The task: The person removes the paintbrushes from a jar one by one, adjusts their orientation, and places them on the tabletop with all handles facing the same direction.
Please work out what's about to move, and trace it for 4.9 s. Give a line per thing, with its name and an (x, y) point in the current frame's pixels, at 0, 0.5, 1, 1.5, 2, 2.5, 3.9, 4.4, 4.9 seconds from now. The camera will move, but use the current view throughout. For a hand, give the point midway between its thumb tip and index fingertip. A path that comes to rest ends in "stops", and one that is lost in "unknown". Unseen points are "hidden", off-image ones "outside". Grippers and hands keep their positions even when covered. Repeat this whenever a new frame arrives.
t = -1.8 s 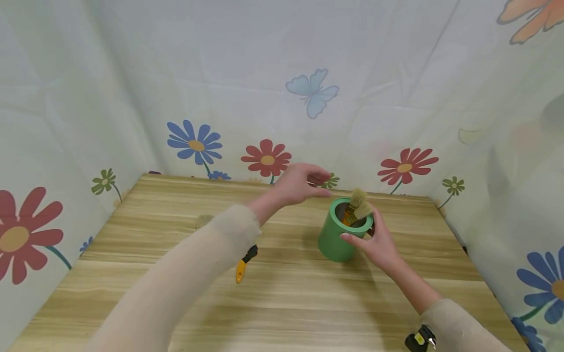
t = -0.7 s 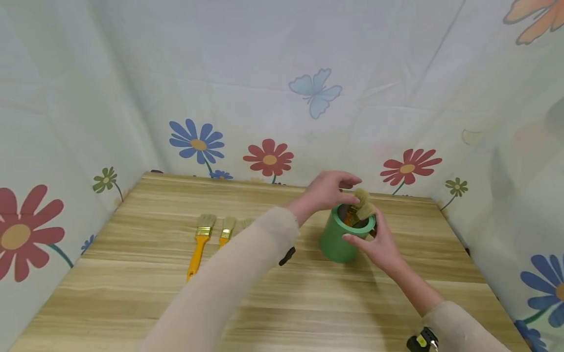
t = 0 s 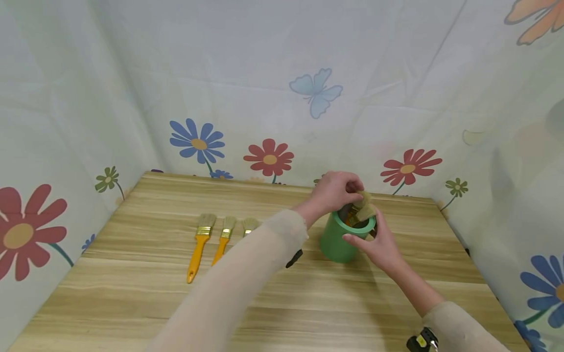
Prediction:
paintbrush with orange handle: (354, 209) (351, 208) (344, 201) (342, 189) (335, 174) (308, 175) (274, 236) (272, 244) (270, 248)
left hand: (355, 195) (348, 191) (340, 175) (336, 161) (326, 146) (300, 144) (274, 200) (270, 206) (266, 213)

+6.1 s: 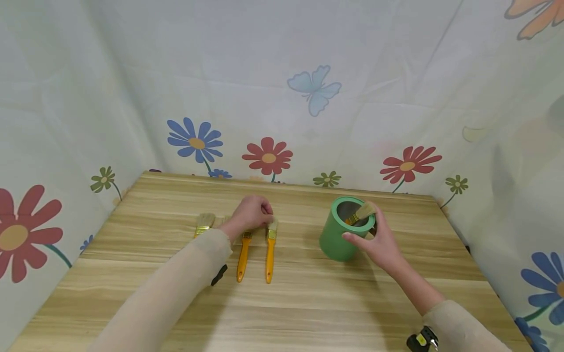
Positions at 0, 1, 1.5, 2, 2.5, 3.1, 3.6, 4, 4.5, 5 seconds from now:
left hand: (267, 217) (269, 207) (289, 201) (310, 195) (334, 198) (347, 203) (354, 207) (357, 209) stops

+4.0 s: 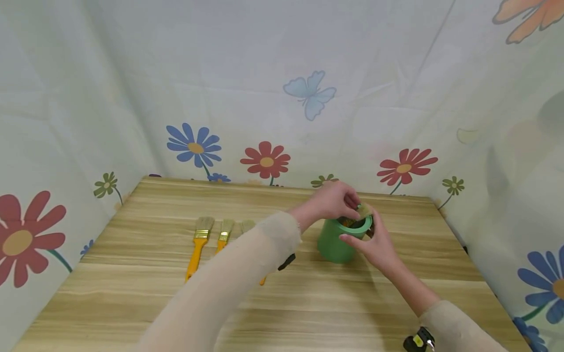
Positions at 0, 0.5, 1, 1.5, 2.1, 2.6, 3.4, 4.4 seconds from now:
paintbrush with orange handle: (360, 215) (362, 214) (362, 215) (358, 215) (356, 202) (340, 183) (303, 219) (292, 250)
left hand: (352, 211) (355, 212) (356, 213) (351, 208) (354, 180) (333, 158) (297, 194) (287, 222)

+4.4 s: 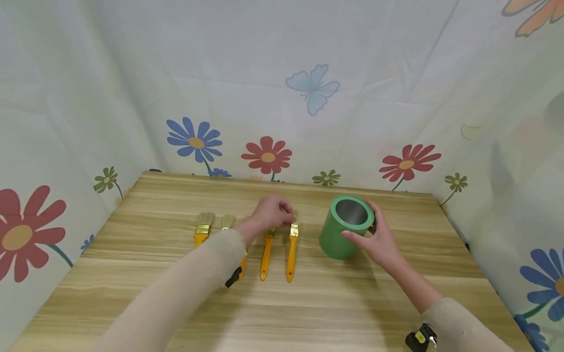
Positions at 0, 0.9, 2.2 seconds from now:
left hand: (289, 219) (285, 222) (275, 205)

